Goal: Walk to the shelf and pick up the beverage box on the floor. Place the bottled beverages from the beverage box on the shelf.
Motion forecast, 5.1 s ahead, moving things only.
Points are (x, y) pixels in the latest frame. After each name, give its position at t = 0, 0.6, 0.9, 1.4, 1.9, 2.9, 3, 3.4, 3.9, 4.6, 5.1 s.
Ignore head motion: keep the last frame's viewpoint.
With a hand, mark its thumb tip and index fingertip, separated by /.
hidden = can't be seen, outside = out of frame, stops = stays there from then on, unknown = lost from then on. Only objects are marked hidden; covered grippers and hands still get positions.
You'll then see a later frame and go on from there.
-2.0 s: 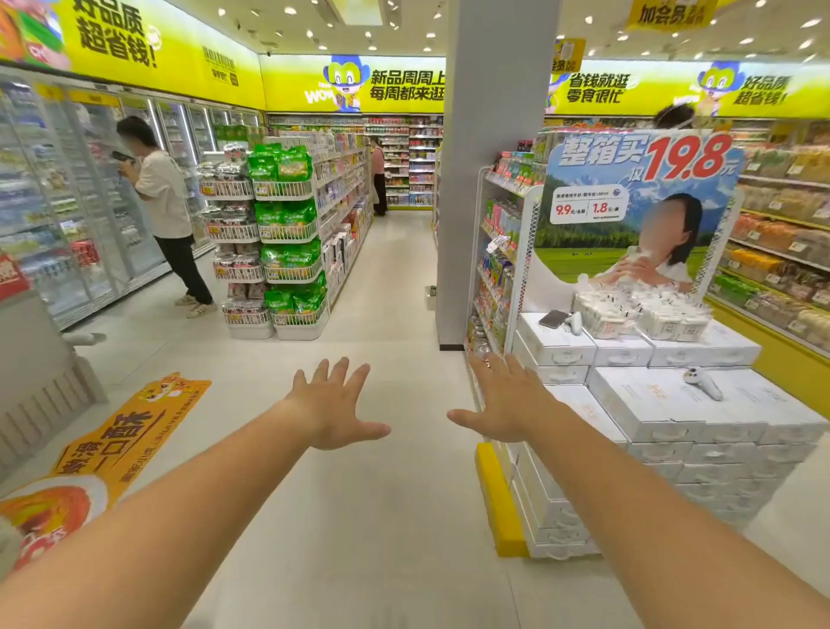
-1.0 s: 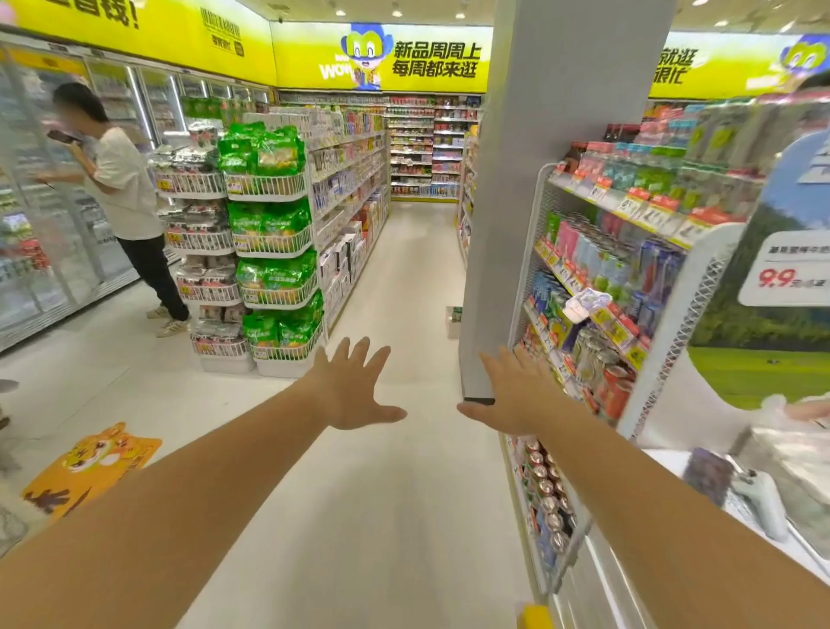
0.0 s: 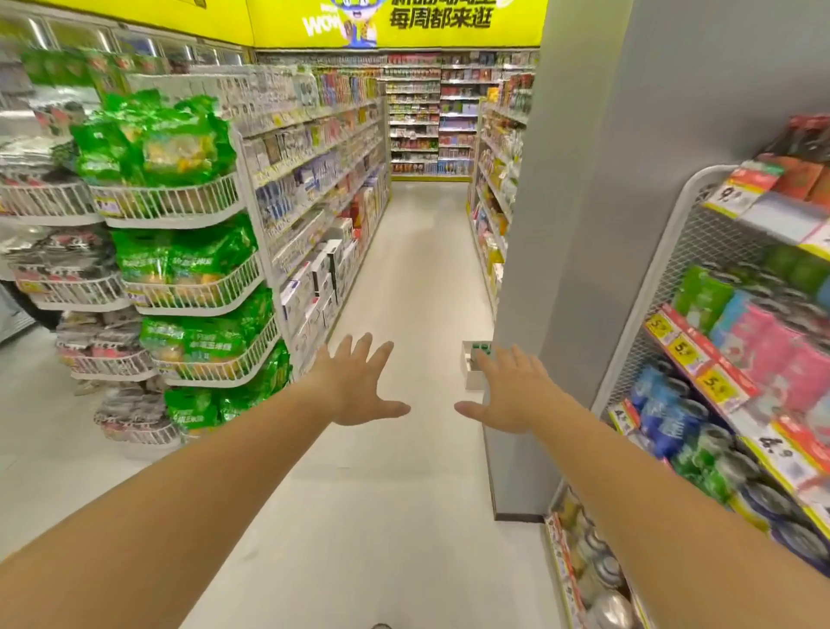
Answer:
green-capped Starbucks coffee bottle: hidden hidden hidden (474, 350) (474, 350) (474, 350) (474, 350) (474, 350) (481, 332) (508, 270) (533, 236)
green-capped Starbucks coffee bottle: hidden hidden hidden (487, 364) (487, 364) (487, 364) (487, 364) (489, 366) (490, 349) (513, 281) (544, 246)
left hand: (410, 404)/(390, 336) (414, 264)/(408, 238) (422, 233)/(418, 215) (446, 221)/(455, 208) (468, 251)/(485, 247) (468, 346)/(480, 343) (470, 349)/(480, 347) (472, 354)/(477, 351) (477, 337)/(483, 334) (508, 275)/(512, 272) (534, 237)/(538, 232)
right hand: (457, 401)/(479, 346) (439, 266)/(454, 248) (445, 244)/(459, 232) (463, 232)/(481, 228) (473, 262)/(491, 268) (477, 359)/(487, 363) (478, 360)/(489, 365) (481, 361)/(491, 364) (485, 348)/(492, 346) (509, 282)/(514, 278) (538, 245)/(547, 241)

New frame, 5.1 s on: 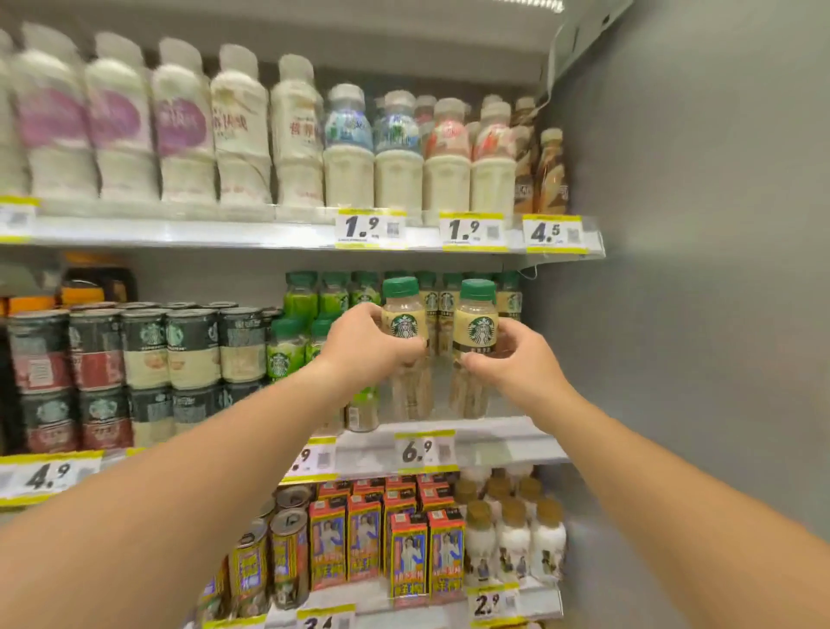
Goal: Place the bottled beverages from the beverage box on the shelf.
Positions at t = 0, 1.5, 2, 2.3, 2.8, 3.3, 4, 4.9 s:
green-capped Starbucks coffee bottle: (473, 348) (437, 365) (432, 362) (430, 362) (431, 350) stops
left hand: (427, 345)/(402, 327) (421, 391)/(405, 387) (413, 389)/(398, 383) (412, 390)/(398, 384) (429, 410)/(399, 386) (392, 599)/(366, 517) outside outside
right hand: (460, 358)/(469, 331) (440, 393)/(445, 384) (432, 389)/(438, 381) (430, 388)/(437, 378) (436, 403)/(452, 367) (461, 572)/(479, 502) outside outside

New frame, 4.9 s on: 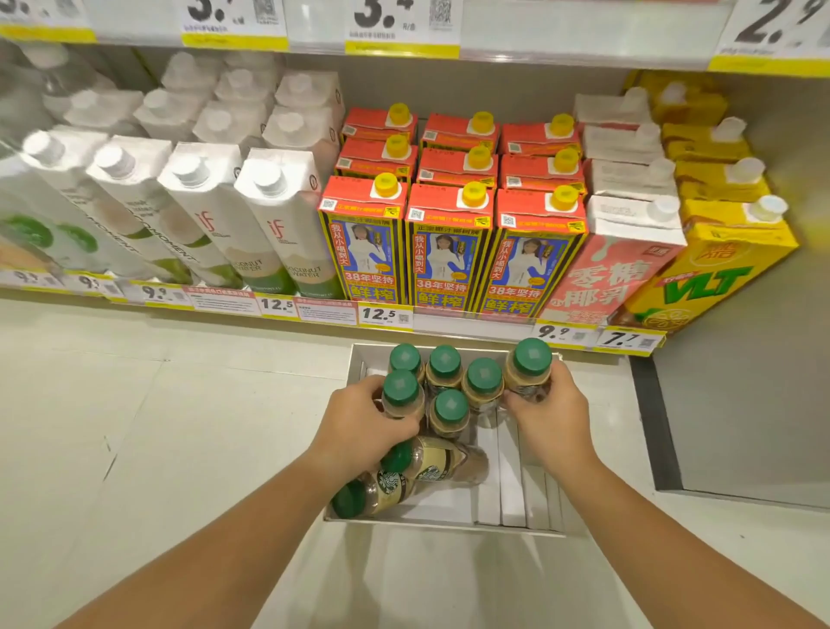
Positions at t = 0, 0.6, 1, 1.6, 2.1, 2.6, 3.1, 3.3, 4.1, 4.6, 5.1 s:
green-capped Starbucks coffee bottle: (403, 401) (366, 263) hidden hidden hidden hidden hidden hidden hidden hidden hidden
green-capped Starbucks coffee bottle: (527, 374) (625, 253) hidden hidden hidden hidden hidden hidden hidden hidden hidden
left hand: (423, 418)/(412, 393) (431, 310)/(424, 277) unknown
right hand: (505, 392)/(524, 366) (573, 289)/(611, 245) unknown

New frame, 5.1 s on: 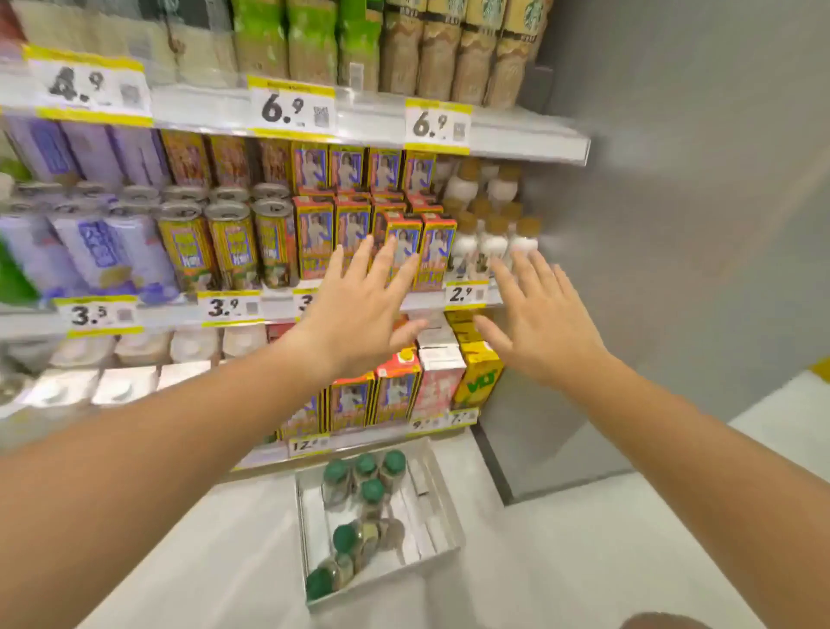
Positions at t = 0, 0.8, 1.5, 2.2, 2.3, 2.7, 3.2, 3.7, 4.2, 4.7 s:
green-capped Starbucks coffee bottle: (336, 485) (336, 485) (338, 475) (374, 220) (387, 138) outside (429, 11) stops
green-capped Starbucks coffee bottle: (393, 475) (393, 475) (402, 463) (500, 216) (541, 129) outside (590, 32) (571, 40) (551, 40) (551, 41)
left hand: (427, 319)/(410, 258) (347, 505)/(323, 489) (353, 490)/(342, 476) (398, 246)/(384, 231) (413, 171)/(397, 153) outside (439, 32)/(429, 37) (434, 59)/(424, 53) (429, 54)/(412, 51) (437, 53)/(420, 47)
right hand: (481, 315)/(500, 265) (409, 501)/(414, 462) (394, 492)/(395, 467) (467, 255)/(478, 233) (495, 186)/(509, 159) outside (557, 45)/(564, 48) (541, 84)/(548, 86) (526, 78)/(545, 69) (527, 77)/(547, 70)

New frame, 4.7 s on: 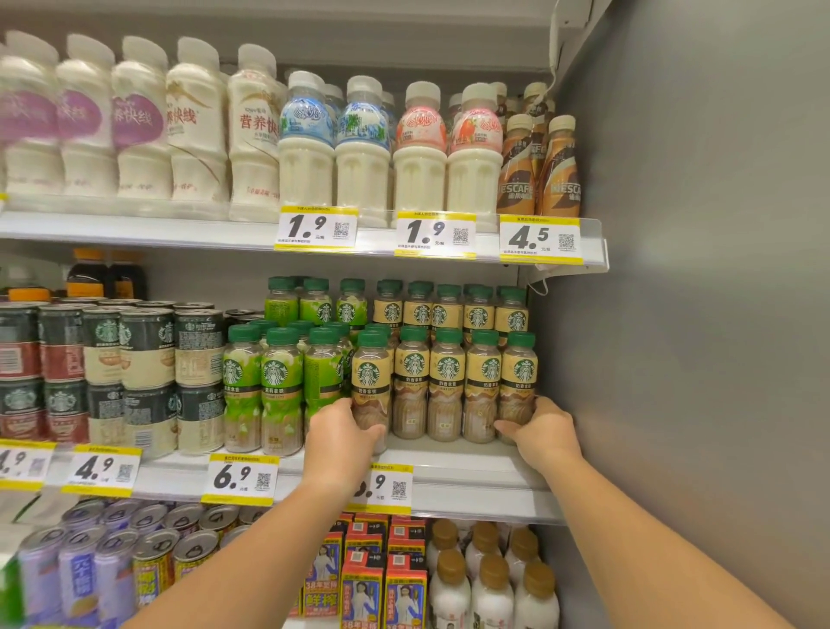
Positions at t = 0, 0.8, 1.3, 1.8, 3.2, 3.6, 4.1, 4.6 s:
green-capped Starbucks coffee bottle: (370, 393) (371, 376) stops
green-capped Starbucks coffee bottle: outside outside outside outside outside outside (388, 387) (412, 390)
green-capped Starbucks coffee bottle: outside outside outside outside outside outside (470, 425) (475, 393)
left hand: (382, 420)/(368, 416) (331, 535)/(323, 444) outside outside outside outside (366, 420)/(363, 401) (419, 396)/(409, 378)
right hand: (494, 421)/(526, 406) (389, 503)/(431, 441) outside outside outside outside (438, 411)/(458, 425) (460, 373)/(470, 382)

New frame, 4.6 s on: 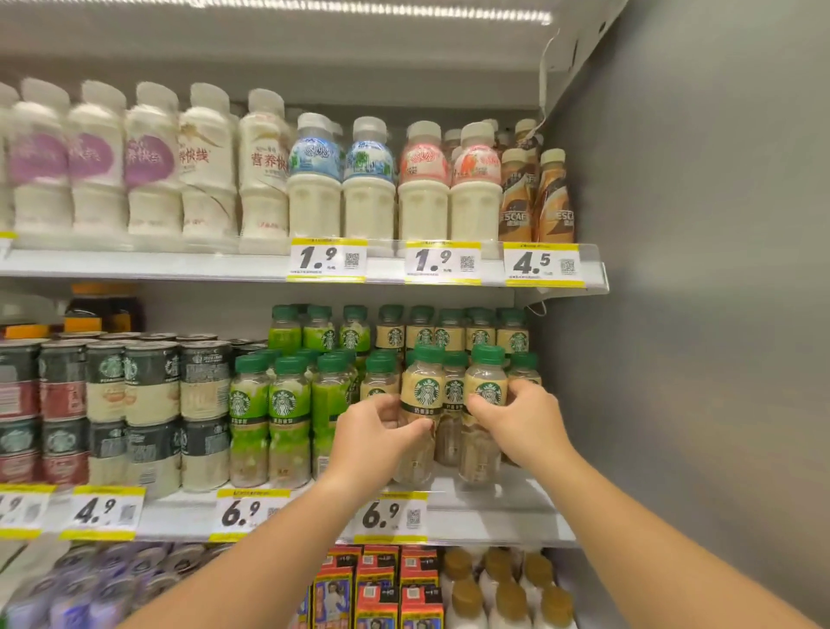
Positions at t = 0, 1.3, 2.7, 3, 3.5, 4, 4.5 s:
green-capped Starbucks coffee bottle: (419, 415) (417, 420) (410, 434) stops
green-capped Starbucks coffee bottle: (482, 415) (454, 421) (450, 434) stops
left hand: (431, 420)/(419, 403) (424, 460)/(406, 468) outside/(349, 579) outside outside outside outside
right hand: (470, 396)/(480, 405) (444, 457)/(463, 448) outside/(468, 544) outside outside outside outside

